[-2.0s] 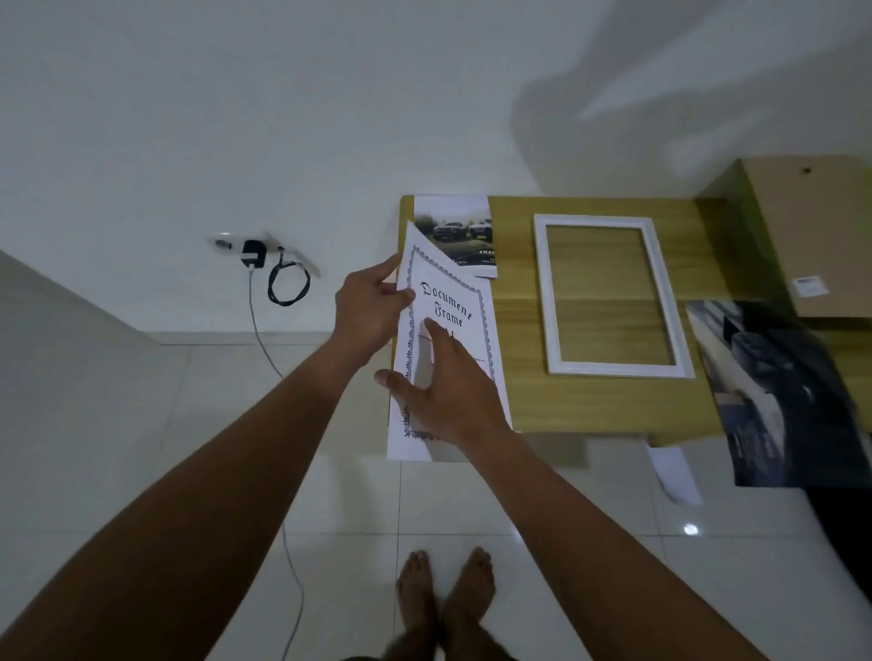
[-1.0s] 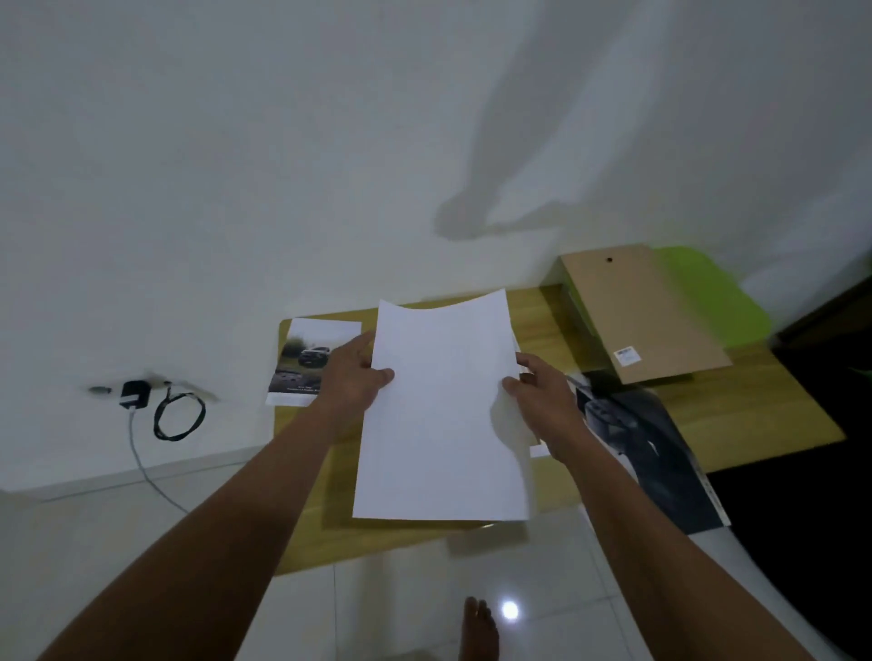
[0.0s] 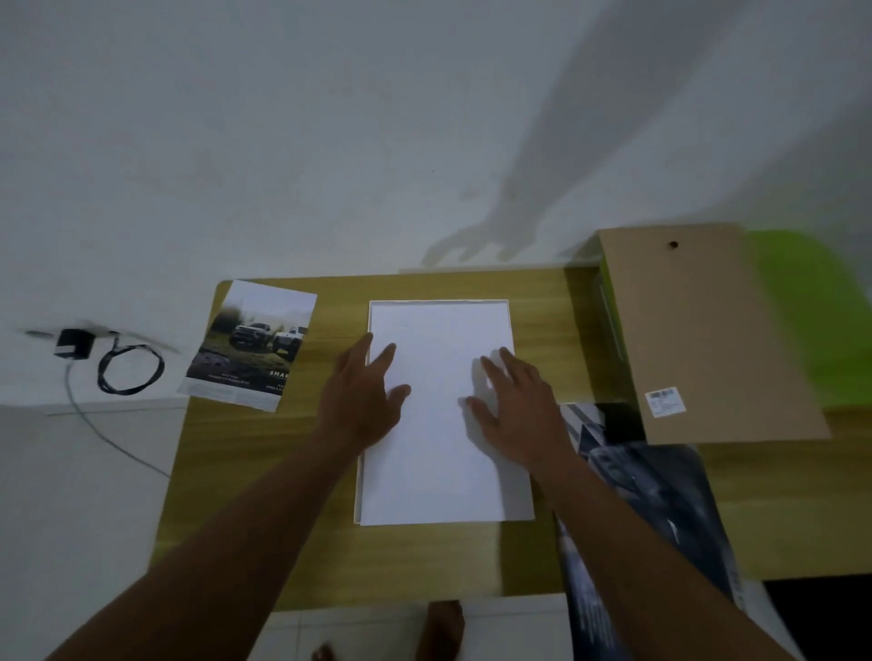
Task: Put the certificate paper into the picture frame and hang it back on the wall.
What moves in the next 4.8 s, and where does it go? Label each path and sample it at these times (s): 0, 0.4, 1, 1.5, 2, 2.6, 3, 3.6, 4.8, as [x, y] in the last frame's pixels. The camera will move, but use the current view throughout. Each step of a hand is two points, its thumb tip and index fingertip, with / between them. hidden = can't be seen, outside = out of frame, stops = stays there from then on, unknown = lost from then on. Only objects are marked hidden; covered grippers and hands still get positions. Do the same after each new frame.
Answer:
large brown backing board with sticker: [706, 331] [706, 331] [706, 331] [706, 331] [706, 331] [690, 339] [683, 349] [478, 369] [450, 403]
left hand: [406, 384]/[387, 340] [409, 399]/[395, 349] [418, 406]/[397, 351] [416, 406]/[399, 352] [584, 342]/[561, 308] [661, 365]/[632, 330] [642, 387]/[611, 315] [416, 420]/[394, 342] [388, 444]/[367, 377]
right hand: [470, 394]/[487, 357] [456, 409]/[478, 364] [460, 429]/[486, 374] [460, 434]/[492, 380] [659, 359]/[670, 329] [770, 378]/[789, 357] [756, 393]/[773, 345] [525, 437]/[572, 350] [492, 455]/[523, 394]

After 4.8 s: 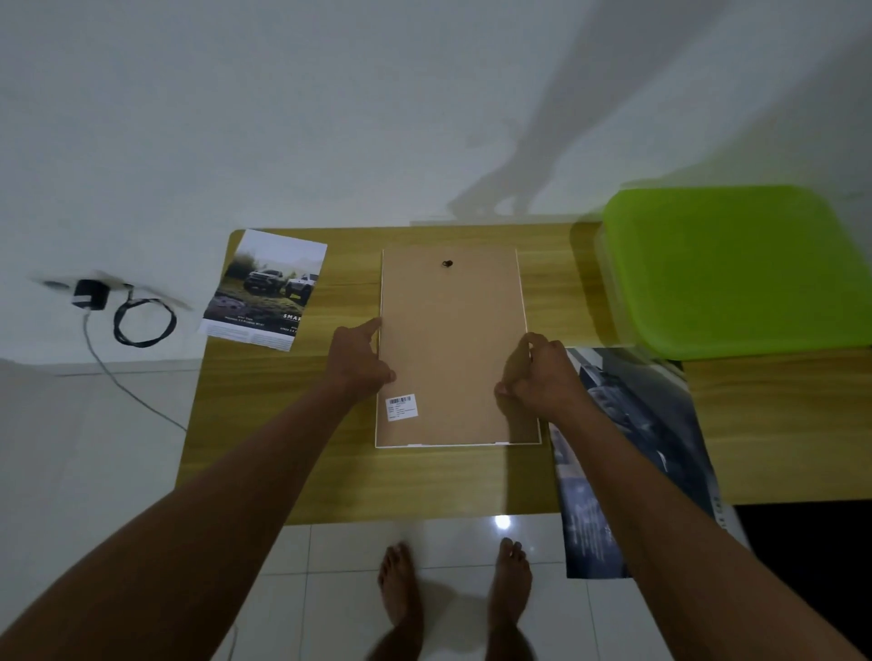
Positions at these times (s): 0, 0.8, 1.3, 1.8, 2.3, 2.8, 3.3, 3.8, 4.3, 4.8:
large white picture frame: [455, 346] [455, 346] [455, 346] [455, 346] [455, 346] [455, 345] [451, 346] [452, 345] [448, 333] [452, 277]
large brown backing board with sticker: [455, 346] [454, 349] [456, 350] [456, 348] [455, 347] [455, 345] [451, 346] [452, 345] [448, 333] [456, 276]
left hand: [398, 379]/[377, 318] [410, 371]/[407, 301] [426, 350]/[419, 280] [426, 347]/[408, 276] [422, 355]/[393, 301] [412, 357]/[380, 339] [407, 364]/[386, 341] [411, 363]/[385, 338] [392, 364]/[374, 332] [396, 324]/[367, 230]
right hand: [496, 390]/[526, 337] [483, 375]/[499, 319] [470, 364]/[501, 293] [471, 361]/[497, 282] [470, 355]/[498, 294] [471, 358]/[522, 301] [485, 359]/[521, 319] [499, 349]/[519, 329] [514, 346]/[518, 296] [492, 279]/[518, 252]

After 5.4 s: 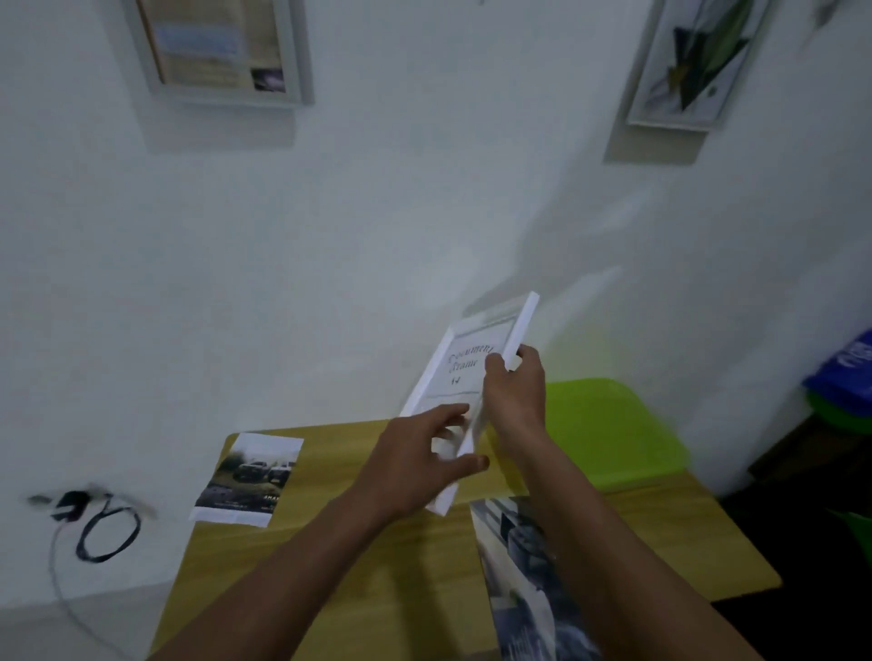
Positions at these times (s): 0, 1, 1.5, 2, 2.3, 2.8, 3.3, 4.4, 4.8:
certificate paper: [466, 382] [492, 169] [481, 111] [476, 121] stops
large white picture frame: [469, 388] [496, 165] [485, 107] [480, 117] stops
left hand: [485, 454]/[469, 400] [422, 160]/[404, 61] [420, 108]/[404, 13] [420, 118]/[403, 32] [419, 112]/[398, 28] [426, 115]/[405, 39] [424, 109]/[398, 42] [413, 87]/[395, 39] [414, 92]/[394, 38]
right hand: [496, 355]/[504, 347] [568, 151]/[605, 65] [548, 95]/[590, 8] [542, 105]/[578, 31] [542, 106]/[578, 32] [548, 106]/[577, 36] [550, 98]/[578, 44] [543, 95]/[567, 42] [544, 90]/[570, 48]

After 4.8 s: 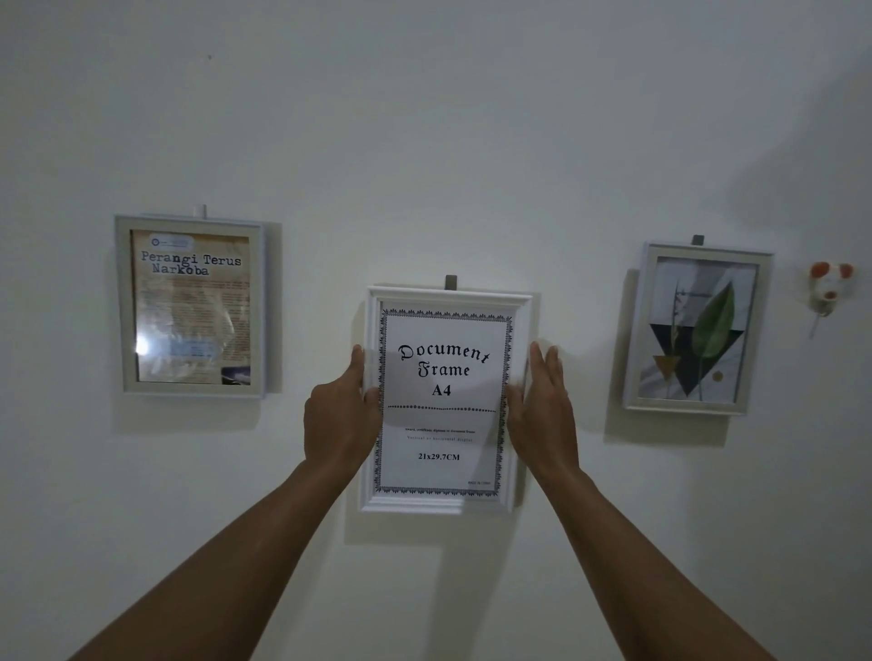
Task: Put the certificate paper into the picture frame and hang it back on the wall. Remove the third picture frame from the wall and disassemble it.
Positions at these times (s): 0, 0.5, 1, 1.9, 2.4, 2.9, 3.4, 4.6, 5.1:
small picture frame with leaf print: [698, 328] [698, 328] [698, 328] [709, 323] [641, 387] outside outside outside outside
left hand: [374, 387]/[357, 342] [372, 383]/[347, 352] [546, 402]/[541, 373] [633, 360]/[641, 297] [550, 439]/[550, 355] outside outside outside outside
right hand: [515, 382]/[540, 343] [512, 390]/[546, 352] [638, 416]/[658, 380] [758, 375]/[769, 332] [717, 462]/[730, 383] outside outside outside outside

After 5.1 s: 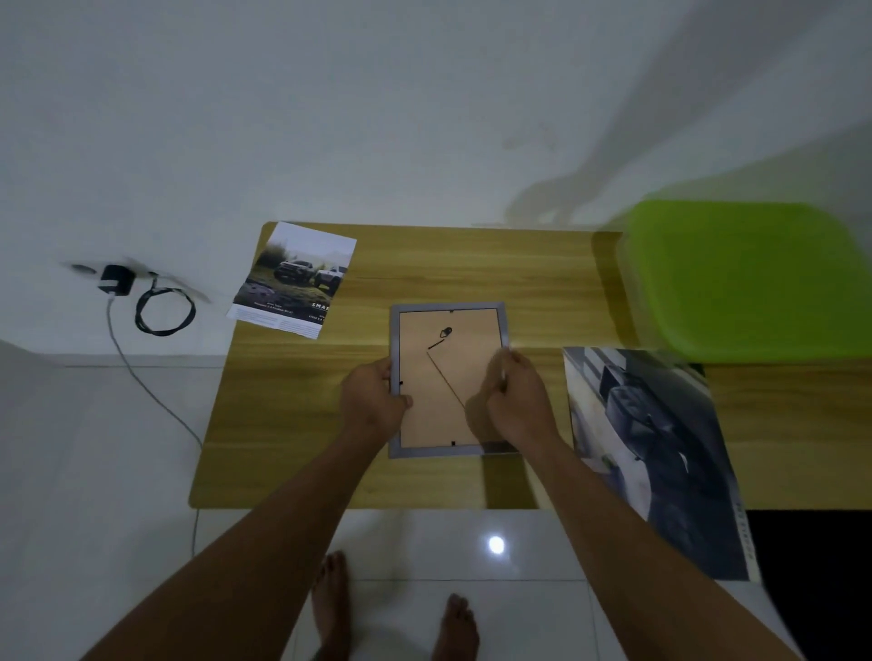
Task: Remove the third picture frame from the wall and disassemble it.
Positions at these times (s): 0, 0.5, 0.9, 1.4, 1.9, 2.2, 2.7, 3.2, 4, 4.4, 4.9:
left hand: [411, 397]/[401, 364] [413, 458]/[389, 367] [411, 458]/[391, 365] [411, 457]/[391, 364] [419, 447]/[389, 362] stops
right hand: [507, 380]/[497, 368] [460, 455]/[453, 433] [465, 458]/[449, 441] [461, 455]/[450, 425] [412, 368]/[438, 327] [409, 369]/[439, 328] [406, 367]/[438, 332] [406, 367]/[438, 335] [461, 314]/[461, 303] [459, 307]/[455, 307] [458, 303]/[452, 304]

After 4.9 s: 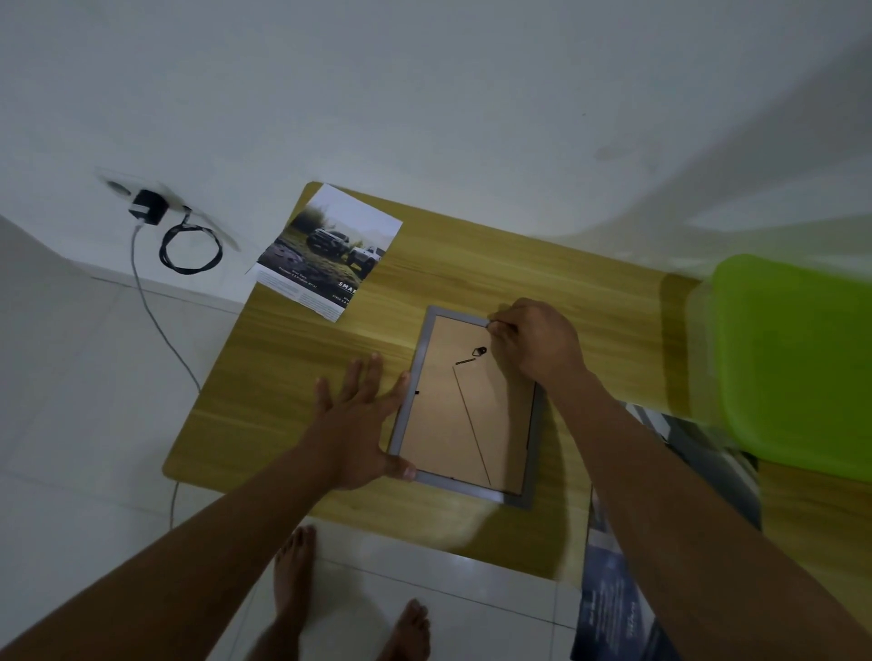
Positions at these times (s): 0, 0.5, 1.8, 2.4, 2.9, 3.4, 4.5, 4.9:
small brown backing board with stand: [467, 405] [467, 405] [467, 405] [469, 404] [471, 403] [482, 389] [613, 325] [611, 319]
left hand: [418, 469]/[405, 367] [419, 469]/[405, 372] [417, 469]/[404, 372] [404, 483]/[406, 370] [412, 482]/[408, 372] [413, 482]/[407, 369] [423, 474]/[414, 360] [427, 472]/[415, 358]
right hand: [497, 320]/[489, 319] [424, 394]/[427, 355] [411, 383]/[423, 356] [467, 399]/[494, 385] [475, 403]/[500, 393] [482, 389]/[508, 378] [616, 319]/[642, 320] [619, 327]/[628, 313]

